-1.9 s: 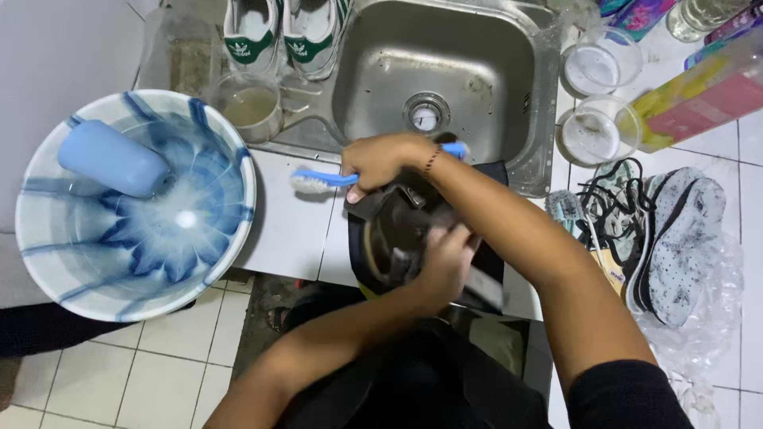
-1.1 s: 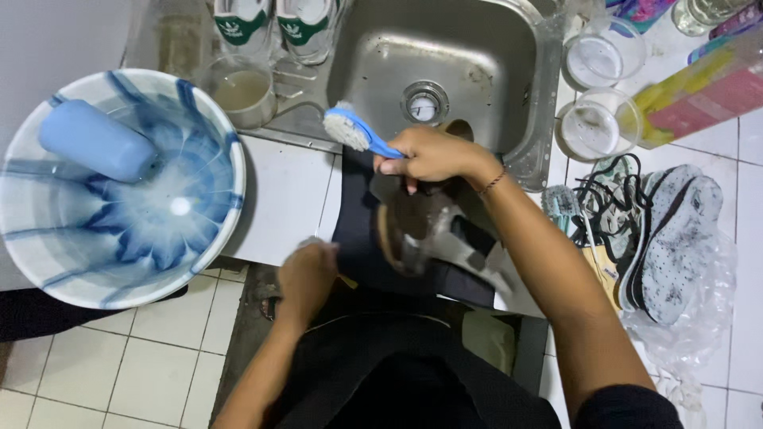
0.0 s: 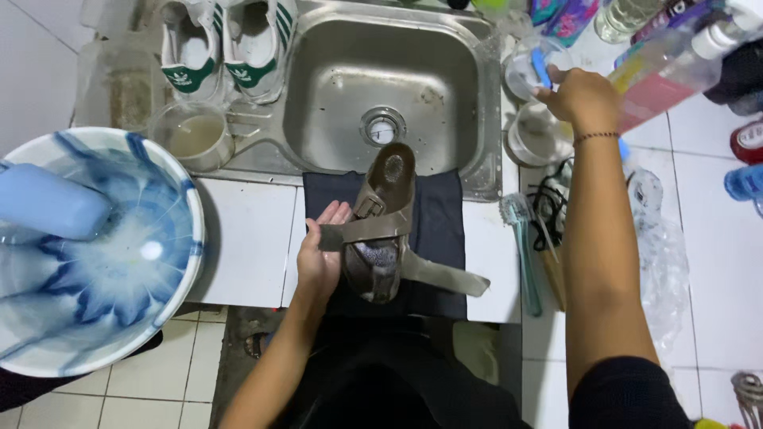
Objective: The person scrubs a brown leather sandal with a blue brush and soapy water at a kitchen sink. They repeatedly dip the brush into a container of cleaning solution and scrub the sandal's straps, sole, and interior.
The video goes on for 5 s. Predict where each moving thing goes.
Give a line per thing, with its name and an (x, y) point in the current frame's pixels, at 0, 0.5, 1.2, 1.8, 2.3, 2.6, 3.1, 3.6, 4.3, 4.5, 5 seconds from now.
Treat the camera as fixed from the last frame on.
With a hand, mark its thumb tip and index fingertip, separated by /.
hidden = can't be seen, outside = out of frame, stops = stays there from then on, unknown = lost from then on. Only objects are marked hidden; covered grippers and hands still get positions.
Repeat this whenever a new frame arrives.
blue long-handled brush: (576, 105) (594, 73) (405, 213) (365, 183) (371, 178) (369, 164) (359, 171) (351, 178) (356, 169) (341, 197) (344, 194)
left hand: (307, 219)/(336, 204) (311, 220)/(339, 208) (305, 223)/(334, 207) (304, 224)/(333, 210) (304, 221)/(335, 208) (305, 217)/(338, 205) (307, 219)/(337, 209) (315, 220)/(332, 212) (331, 239)/(329, 219) (324, 257)/(313, 238) (334, 263)/(327, 258)
right hand: (535, 88)/(549, 76) (550, 51)/(563, 52) (375, 227)/(363, 223) (345, 213)/(352, 216) (359, 207)/(363, 205) (357, 190)/(365, 185) (353, 192)/(358, 193) (345, 202)/(345, 201) (343, 196)/(351, 190) (336, 222)/(339, 223) (339, 219)/(340, 216)

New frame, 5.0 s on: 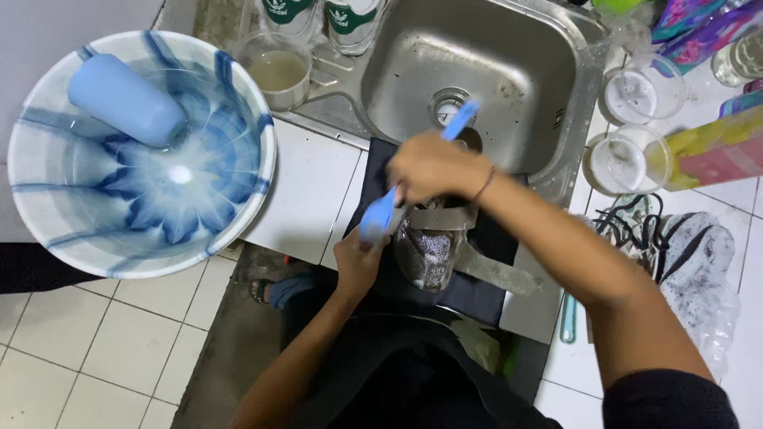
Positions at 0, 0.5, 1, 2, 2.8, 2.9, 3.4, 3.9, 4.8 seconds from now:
blue long-handled brush: (417, 169) (430, 160) (467, 143) (414, 173) (423, 165) (421, 166) (404, 192) (423, 161) (418, 162)
left hand: (384, 236)/(377, 229) (389, 231)/(383, 218) (387, 218)/(383, 226) (378, 197)/(382, 220) (376, 195)/(380, 221) (384, 207)/(380, 225) (373, 199)/(382, 216) stops
right hand: (405, 194)/(406, 190) (408, 185)/(414, 180) (434, 172)/(443, 164) (401, 195)/(408, 195) (412, 194)/(420, 188) (406, 193)/(417, 190) (395, 218)/(403, 211) (409, 191)/(414, 181) (403, 191)/(404, 184)

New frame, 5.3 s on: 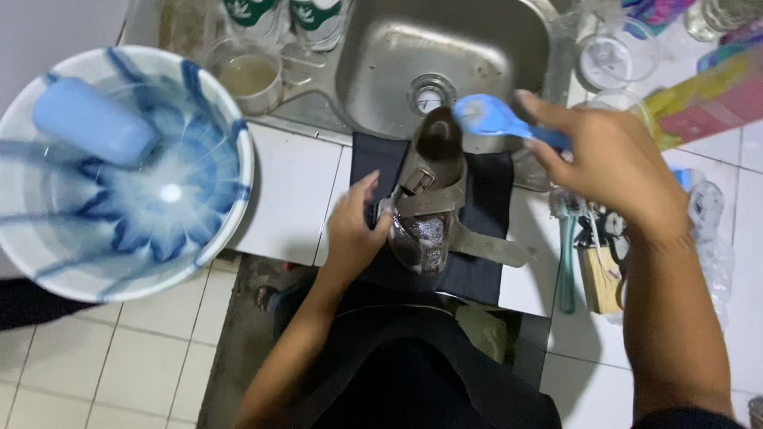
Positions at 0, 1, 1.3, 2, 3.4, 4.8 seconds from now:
blue long-handled brush: (572, 145) (678, 85) (637, 88) (557, 206) (413, 210) (422, 220)
brown leather sandal: (429, 194) (436, 193) (452, 196) (442, 197) (440, 185) (442, 184)
left hand: (388, 212)/(376, 174) (381, 154)/(400, 141) (396, 131)/(411, 158) (364, 161)/(391, 148) (354, 151)/(413, 179) (416, 176)/(412, 145)
right hand: (533, 146)/(524, 92) (664, 74)/(651, 75) (623, 72)/(622, 77) (554, 208)/(573, 151) (402, 200)/(411, 162) (411, 217)/(422, 188)

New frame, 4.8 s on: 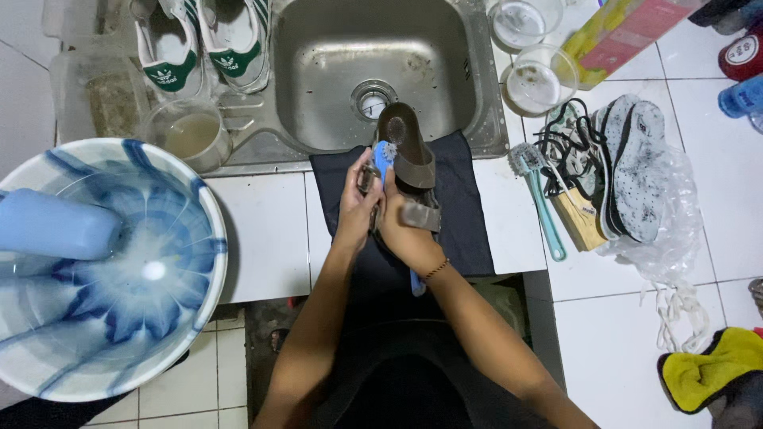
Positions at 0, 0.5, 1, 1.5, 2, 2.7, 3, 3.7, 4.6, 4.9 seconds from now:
blue long-handled brush: (399, 218) (475, 203) (490, 201) (569, 48) (576, 39) (476, 249) (486, 256) (435, 231) (409, 186) (411, 186)
brown leather sandal: (407, 179) (400, 194) (398, 198) (412, 192) (415, 194) (402, 198) (408, 198) (399, 197) (408, 197) (409, 191)
left hand: (380, 179)/(368, 152) (353, 183)/(336, 157) (442, 171)/(424, 158) (378, 196)/(362, 229) (400, 189)/(361, 153) (362, 187)/(353, 179) (396, 203)/(387, 131) (359, 177)/(333, 176) (357, 185)/(349, 185) (358, 179)/(347, 172)
right hand: (389, 218)/(390, 188) (461, 194)/(473, 169) (476, 185)/(472, 167) (553, 64)/(556, 58) (573, 43)/(571, 38) (489, 280)/(472, 235) (522, 307)/(484, 248) (435, 248)/(436, 247) (411, 195)/(400, 177) (415, 200)/(406, 184)

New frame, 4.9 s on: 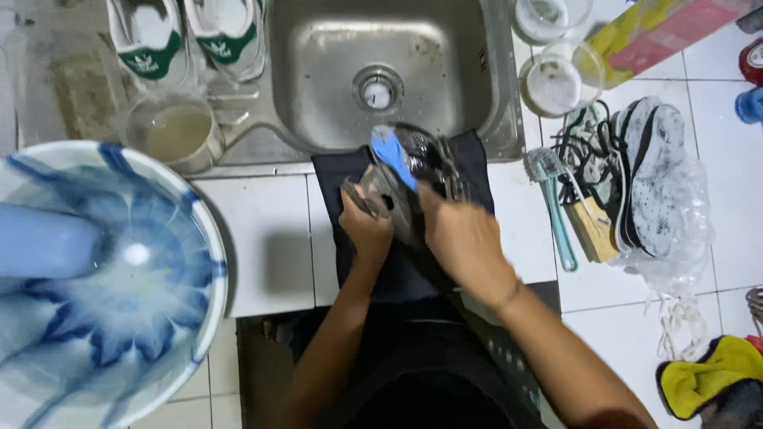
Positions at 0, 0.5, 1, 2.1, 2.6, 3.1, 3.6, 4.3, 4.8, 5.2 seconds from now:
blue long-handled brush: (429, 203) (472, 261) (474, 195) (464, 187) (493, 186) (481, 193) (479, 213) (434, 323) (466, 331) (442, 282)
brown leather sandal: (422, 203) (423, 210) (418, 203) (411, 212) (413, 214) (413, 216) (418, 219) (415, 213) (416, 207) (405, 212)
left hand: (367, 188)/(355, 179) (371, 190)/(372, 183) (366, 183)/(365, 190) (376, 186)/(333, 158) (374, 192)/(338, 161) (376, 187)/(341, 161) (377, 194)/(348, 163) (381, 181)/(333, 171) (384, 192)/(344, 175) (375, 222)/(364, 199)
right hand: (434, 219)/(423, 200) (488, 281)/(472, 246) (470, 215)/(468, 212) (463, 202)/(479, 206) (480, 195)/(503, 202) (476, 203)/(491, 213) (481, 223)/(499, 229) (437, 332)/(426, 289) (475, 367)/(483, 315) (455, 311)/(446, 278)

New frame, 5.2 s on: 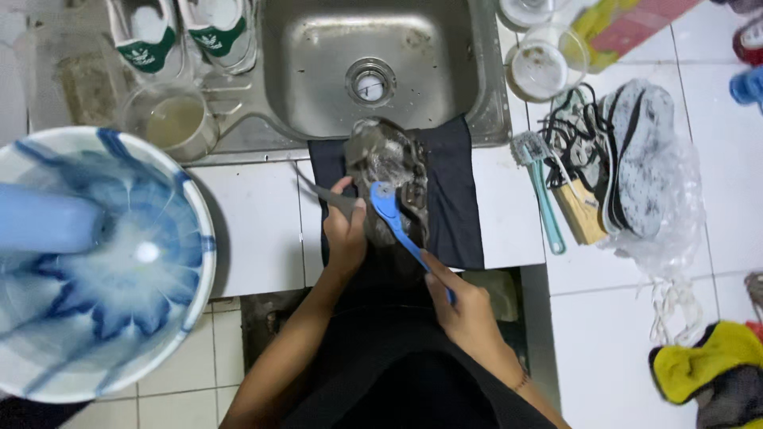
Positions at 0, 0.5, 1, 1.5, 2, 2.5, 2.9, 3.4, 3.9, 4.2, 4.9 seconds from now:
blue long-handled brush: (420, 256) (410, 252) (422, 268) (418, 273) (418, 214) (399, 237) (406, 265) (416, 296) (423, 262) (428, 289) (417, 260)
left hand: (359, 202)/(350, 181) (358, 202)/(348, 177) (380, 208)/(358, 186) (377, 210)/(352, 175) (375, 212)/(356, 177) (367, 204)/(355, 181) (365, 199)/(354, 177) stops
right hand: (432, 284)/(424, 252) (415, 258)/(397, 238) (411, 287)/(415, 264) (407, 296)/(412, 267) (412, 224)/(415, 217) (395, 250)/(399, 236) (409, 270)/(395, 262) (418, 318)/(416, 286) (412, 276)/(413, 268) (423, 320)/(423, 314) (418, 264)/(407, 248)

